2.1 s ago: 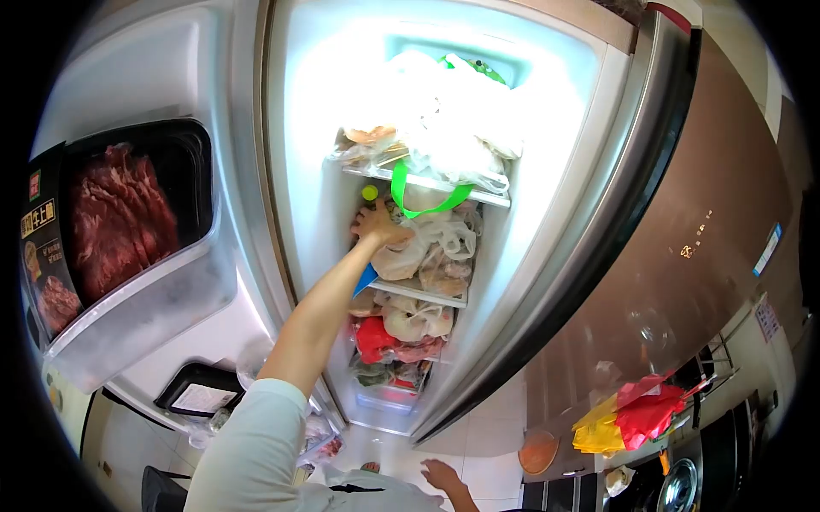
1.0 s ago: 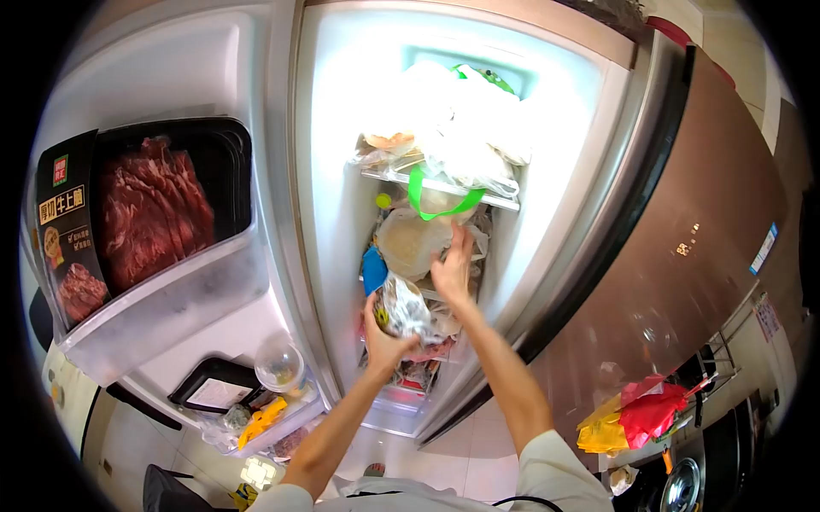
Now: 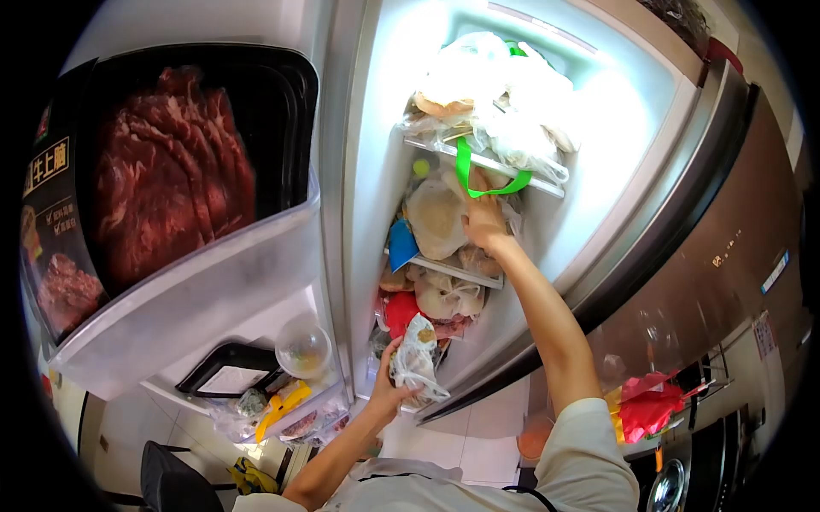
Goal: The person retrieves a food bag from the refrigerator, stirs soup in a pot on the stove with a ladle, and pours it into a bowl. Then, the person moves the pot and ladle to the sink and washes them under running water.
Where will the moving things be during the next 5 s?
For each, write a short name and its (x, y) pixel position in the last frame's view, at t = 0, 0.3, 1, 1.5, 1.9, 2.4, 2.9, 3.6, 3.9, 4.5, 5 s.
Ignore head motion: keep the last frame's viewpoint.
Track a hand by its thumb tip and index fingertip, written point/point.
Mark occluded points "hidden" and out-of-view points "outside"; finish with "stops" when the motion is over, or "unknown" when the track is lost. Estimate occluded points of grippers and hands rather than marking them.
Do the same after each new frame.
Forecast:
clear plastic bag of food: (415, 361) (423, 378) (490, 482) outside outside (606, 503) (604, 488) (612, 476) stops
refrigerator door with shelves: (218, 307) (218, 307) (218, 307) (218, 307) (218, 307) (218, 307) (218, 307) (218, 307) (218, 307) (224, 331) (263, 379)
left hand: (424, 388)/(403, 340) (398, 370)/(440, 362) (488, 499)/(477, 459) outside/(524, 506) outside outside outside (287, 509)/(269, 491) (164, 409)/(171, 396) (188, 408)/(191, 400) (229, 463)/(190, 432)
right hand: (466, 215)/(466, 180) (462, 267)/(458, 235) outside/(528, 493) outside outside (611, 501)/(605, 503) (610, 487)/(601, 489) (610, 486)/(603, 488) outside outside outside

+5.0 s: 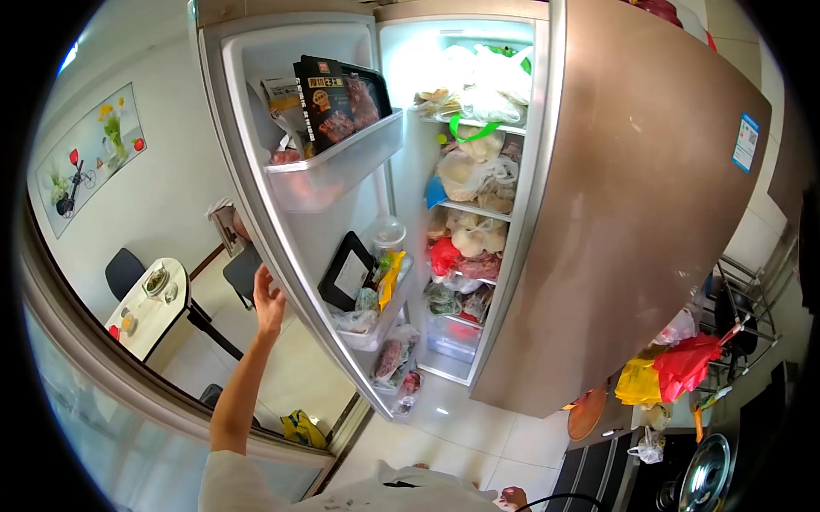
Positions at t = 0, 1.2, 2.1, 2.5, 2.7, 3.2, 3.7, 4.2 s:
refrigerator door with shelves: (327, 224) (502, 235) (613, 452) stops
left hand: (286, 289)/(270, 264) (505, 216)/(490, 178) (460, 360)/(469, 335) (559, 474)/(571, 469) (588, 483)/(596, 479) outside outside outside
right hand: (496, 493)/(497, 494) outside outside unknown

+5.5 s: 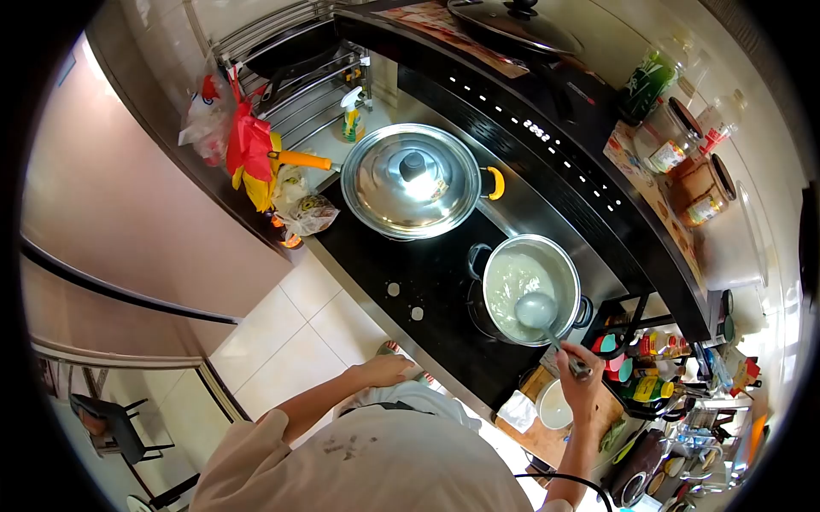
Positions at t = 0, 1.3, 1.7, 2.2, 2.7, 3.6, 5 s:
metal ladle: (551, 333) (549, 333) (542, 335) (549, 335) (551, 327) (535, 339) (532, 340)
left hand: (406, 380)/(413, 366) (403, 371)/(411, 358) (410, 367)/(405, 366) (421, 367)/(397, 369) (413, 364)/(401, 362) (429, 373)/(408, 365) (427, 374)/(407, 369)
right hand: (561, 354)/(563, 347) (565, 353)/(565, 351) (561, 355)/(564, 353) (565, 352)/(566, 350) (562, 345)/(564, 344) (554, 368)/(558, 363) (548, 370)/(553, 366)

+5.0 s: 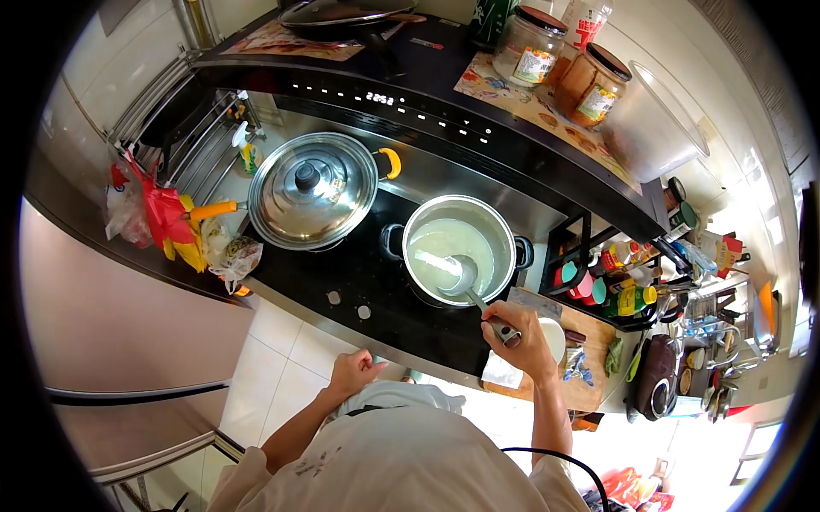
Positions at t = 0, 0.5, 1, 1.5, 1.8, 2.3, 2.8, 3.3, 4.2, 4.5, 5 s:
left hand: (386, 367)/(367, 368) (388, 365)/(370, 368) (379, 363)/(367, 364) (374, 366)/(371, 365) (374, 367)/(371, 367) (383, 364)/(378, 363) (382, 362)/(378, 360) (388, 364)/(384, 353) (382, 367)/(379, 367) (384, 366)/(381, 364) (385, 371)/(374, 367)

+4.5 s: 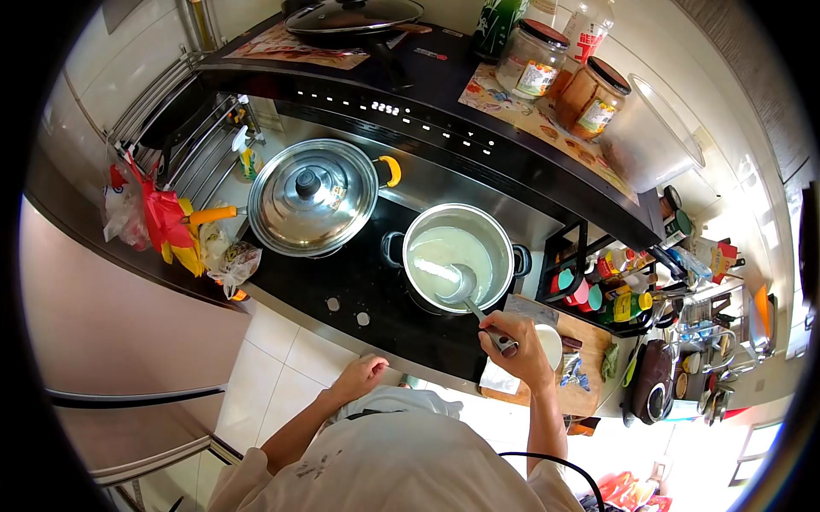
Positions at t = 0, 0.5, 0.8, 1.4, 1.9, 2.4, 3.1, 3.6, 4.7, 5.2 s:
metal ladle: (471, 306) (473, 306) (472, 306) (472, 305) (472, 304) (501, 285) (465, 300) (453, 292) (456, 286) (468, 281)
right hand: (485, 333)/(489, 328) (482, 337)/(489, 330) (484, 337)/(489, 330) (483, 337)/(489, 328) (485, 337)/(490, 327) (509, 352)/(506, 336) (493, 366)/(486, 347) (470, 336)/(467, 323) (468, 313)/(474, 308) (471, 310)/(475, 303)

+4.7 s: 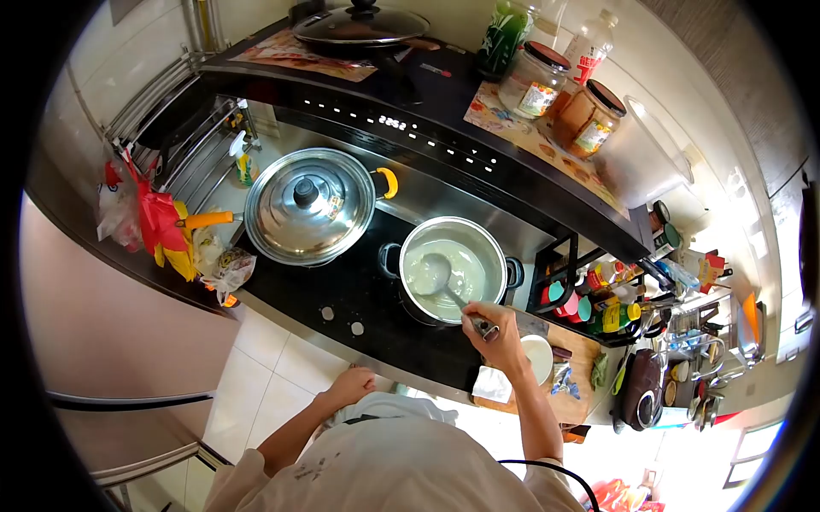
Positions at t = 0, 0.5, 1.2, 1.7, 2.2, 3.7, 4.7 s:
metal ladle: (455, 297) (467, 292) (457, 306) (484, 300) (486, 303) (490, 301) (462, 312)
right hand: (467, 323)/(472, 318) (469, 320)/(473, 313) (470, 326)/(473, 318) (488, 321)/(501, 309) (493, 325)/(503, 318) (501, 317)/(505, 309) (472, 318)/(477, 314)

